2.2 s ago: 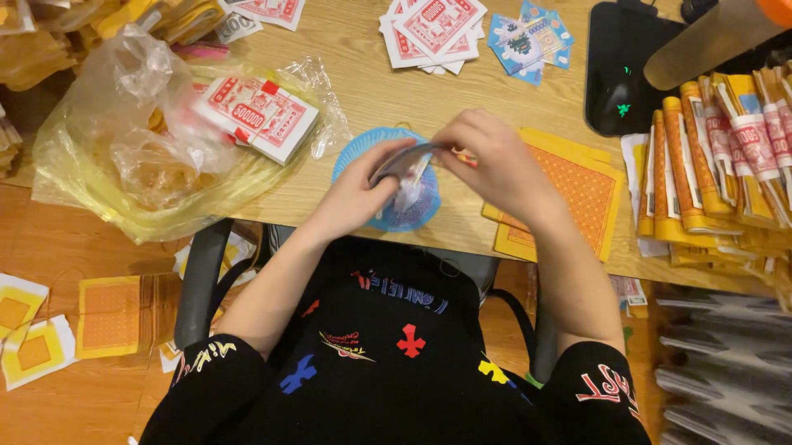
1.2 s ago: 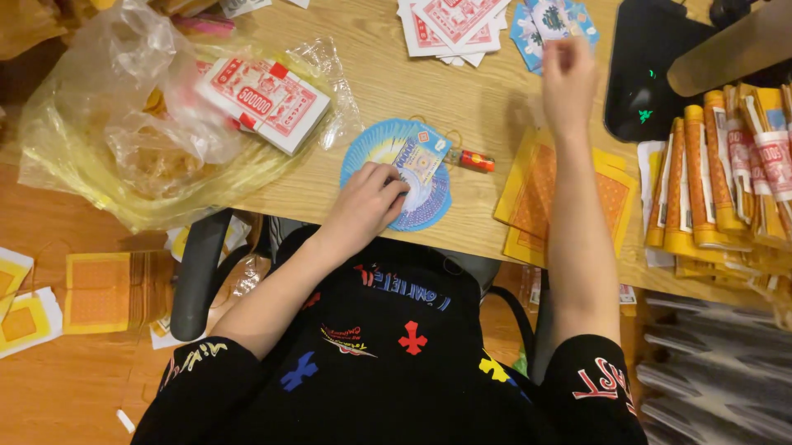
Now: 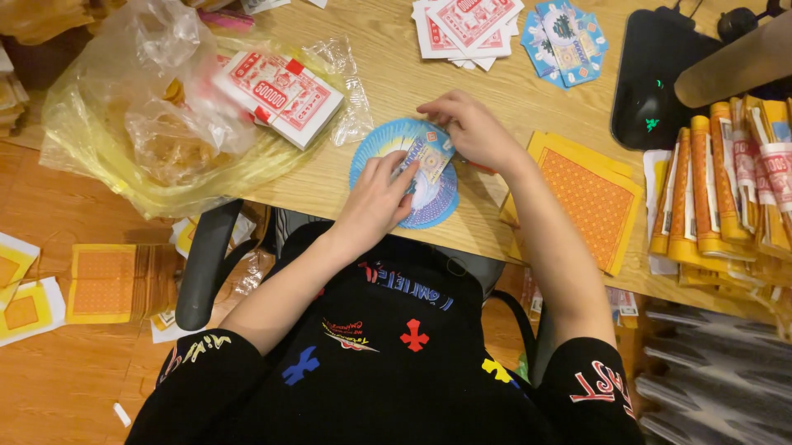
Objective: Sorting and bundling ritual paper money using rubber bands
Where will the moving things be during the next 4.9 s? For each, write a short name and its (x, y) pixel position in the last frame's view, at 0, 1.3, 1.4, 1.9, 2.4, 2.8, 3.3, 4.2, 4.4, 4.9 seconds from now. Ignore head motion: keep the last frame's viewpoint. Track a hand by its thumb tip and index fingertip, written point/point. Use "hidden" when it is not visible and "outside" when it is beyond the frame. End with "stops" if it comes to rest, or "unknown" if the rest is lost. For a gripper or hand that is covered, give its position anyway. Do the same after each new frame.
small bunch of blue paper money: (423, 163) (411, 179) (415, 178) (433, 165) (420, 152) (428, 146) (496, 64) (554, 45) (565, 41) (565, 41)
left hand: (406, 194)/(416, 163) (419, 148)/(420, 132) (420, 145)/(423, 137) (427, 169)/(426, 144) (432, 176)/(443, 165) (419, 167)/(426, 158) (425, 151)/(429, 141) (434, 190)/(410, 203) (419, 193)/(417, 191) (422, 195)/(421, 190)
right hand: (456, 125)/(420, 112) (438, 151)/(424, 100) (439, 153)/(428, 100) (445, 151)/(440, 104) (467, 142)/(464, 85) (481, 133)/(481, 120) (513, 78)/(513, 83) (537, 45)/(527, 41) (434, 112)/(423, 111) (424, 126)/(394, 118)

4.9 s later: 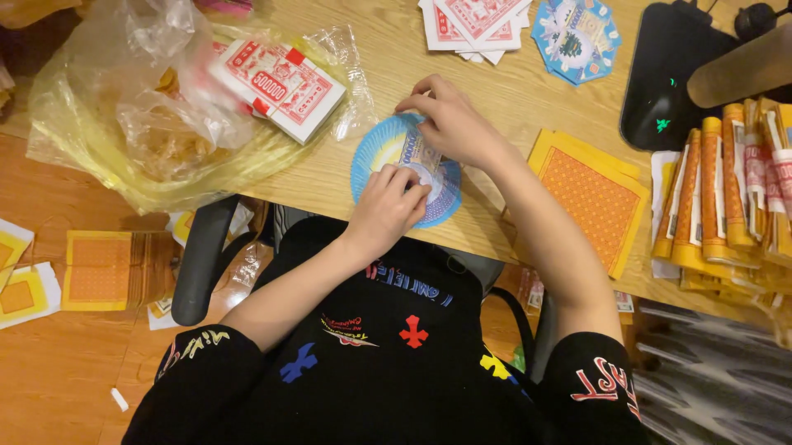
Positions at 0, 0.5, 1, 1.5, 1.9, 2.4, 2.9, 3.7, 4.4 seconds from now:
small bunch of blue paper money: (420, 161) (420, 161) (422, 160) (417, 136) (427, 148) (598, 25) (582, 35) stops
left hand: (425, 195)/(425, 190) (424, 197)/(424, 191) (423, 187)/(422, 171) (423, 155)/(444, 128) (429, 164)/(452, 147) (430, 195)/(430, 182) (423, 197)/(425, 186) (421, 198)/(425, 186) (435, 169)/(458, 149)
right hand: (429, 123)/(399, 114) (427, 122)/(397, 117) (434, 136)/(418, 93) (459, 117)/(452, 80) (457, 121)/(455, 114) (627, 45)/(636, 53) (517, 50)/(506, 49) (397, 128)/(397, 124) (486, 127)/(459, 108)

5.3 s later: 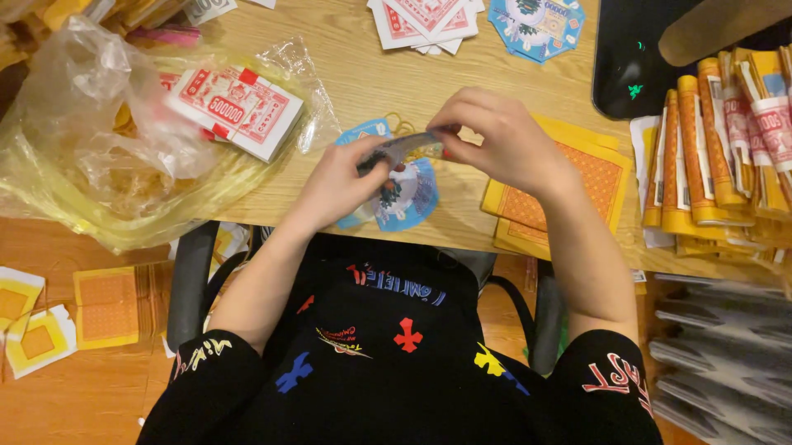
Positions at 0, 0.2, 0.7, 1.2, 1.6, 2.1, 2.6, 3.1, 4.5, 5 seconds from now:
small bunch of blue paper money: (398, 150) (499, 13) (543, 10) (530, 15) (530, 15) (530, 15) (530, 15) (530, 15) hidden hidden
small bunch of blue paper money: hidden hidden (378, 157) (378, 157) (378, 157) (373, 158) (388, 158) (389, 143) (530, 15) (530, 15)
left hand: (395, 168)/(406, 146) (360, 145)/(362, 118) (396, 188)/(390, 186) (397, 193)/(382, 195) (396, 192)/(380, 196) (397, 193)/(381, 197) (403, 178)/(422, 160) (396, 162)/(415, 139) (392, 193)/(398, 183) (393, 196)/(390, 197)
right hand: (436, 134)/(429, 125) (550, 19)/(561, 28) (561, 35)/(566, 47) (414, 95)/(395, 97) (371, 130)/(334, 133) (351, 138)/(350, 141) (382, 128)/(362, 92) (409, 132)/(381, 90) (366, 120)/(332, 121) (353, 141)/(331, 145)

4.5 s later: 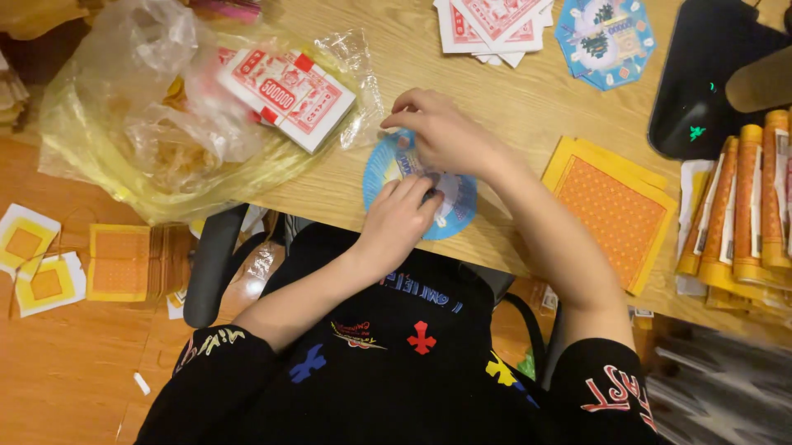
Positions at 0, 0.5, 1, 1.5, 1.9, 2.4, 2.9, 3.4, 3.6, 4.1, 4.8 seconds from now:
small bunch of blue paper money: (408, 162) (408, 162) (417, 165) (444, 187) (432, 161) (457, 163) (619, 48) (608, 48) stops
left hand: (433, 205)/(440, 196) (433, 208)/(430, 208) (435, 210)/(436, 203) (454, 193)/(481, 172) (449, 174)/(470, 153) (444, 179)/(460, 183) (428, 189)/(436, 178) (435, 217)/(436, 206) (436, 220)/(436, 210) (428, 216)/(430, 211) (428, 216)/(432, 209)
right hand: (421, 128)/(386, 125) (402, 146)/(379, 148) (410, 157)/(388, 136) (457, 153)/(448, 115) (493, 143)/(478, 97) (503, 140)/(507, 134) (626, 55)/(635, 73) (628, 64)/(637, 84) (568, 81)/(562, 94) (410, 162)/(418, 134) (411, 187)/(426, 168)

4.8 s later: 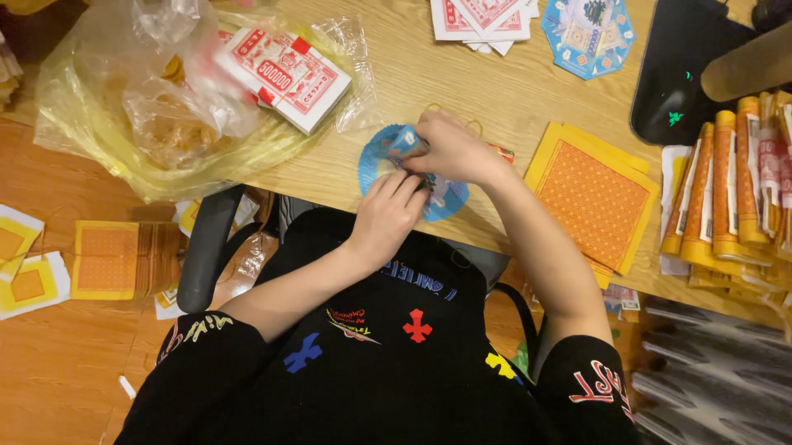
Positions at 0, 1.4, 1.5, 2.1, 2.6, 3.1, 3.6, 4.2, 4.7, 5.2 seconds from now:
fanned stack of blue paper money: (411, 167) (469, 124) (464, 124) (488, 139) (488, 141) (487, 147) (484, 147) (481, 151) (471, 188) (467, 192)
small bunch of blue paper money: hidden hidden hidden hidden hidden hidden hidden hidden (464, 151) (466, 168)
left hand: (423, 195)/(427, 189) (432, 149)/(433, 130) (444, 144)/(442, 125) (438, 114)/(446, 113) (441, 115)/(421, 96) (437, 115)/(443, 107) (440, 118)/(436, 90) (441, 124)/(426, 87) (450, 186)/(467, 173) (446, 186)/(462, 180)
right hand: (406, 168)/(421, 151) (472, 109)/(473, 86) (466, 112)/(468, 90) (479, 138)/(478, 131) (481, 146)/(481, 133) (477, 149)/(476, 137) (473, 151)/(473, 138) (478, 160)/(474, 140) (646, 166)/(540, 100) (504, 159)/(507, 142)

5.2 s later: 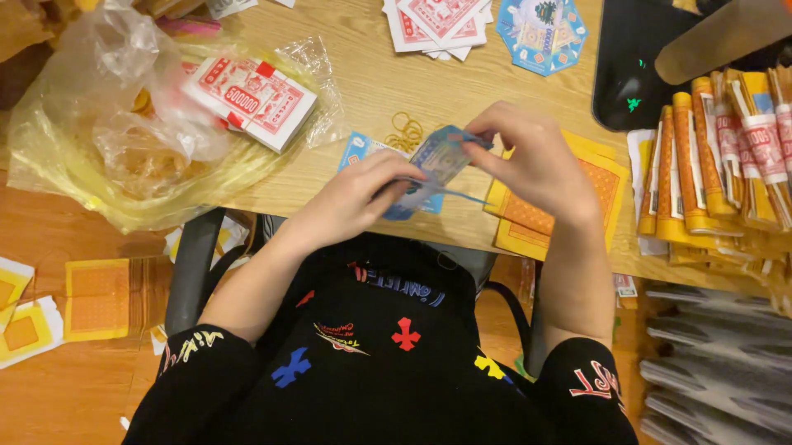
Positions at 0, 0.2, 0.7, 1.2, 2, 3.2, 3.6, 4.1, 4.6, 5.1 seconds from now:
fanned stack of blue paper money: (433, 189) (379, 137) (370, 113) (445, 141) (458, 161) (452, 168) (453, 168) (451, 168) (411, 149) (402, 148)
small bunch of blue paper money: (431, 167) (550, 33) (538, 32) stops
left hand: (410, 184)/(424, 177) (365, 153)/(365, 137) (362, 129)/(358, 108) (419, 154)/(414, 140) (410, 127)/(423, 128) (408, 133)/(414, 135) (402, 141)/(413, 135) (408, 143)/(391, 117) (408, 157)/(405, 144) (391, 164)/(398, 149)
right hand: (464, 154)/(464, 137) (595, 34)/(605, 44) (602, 23)/(611, 24) (441, 153)/(446, 143) (452, 171)/(459, 157) (445, 178)/(451, 163) (448, 178)/(453, 164) (444, 179)/(453, 163) (444, 158)/(445, 153) (464, 116)/(459, 98)

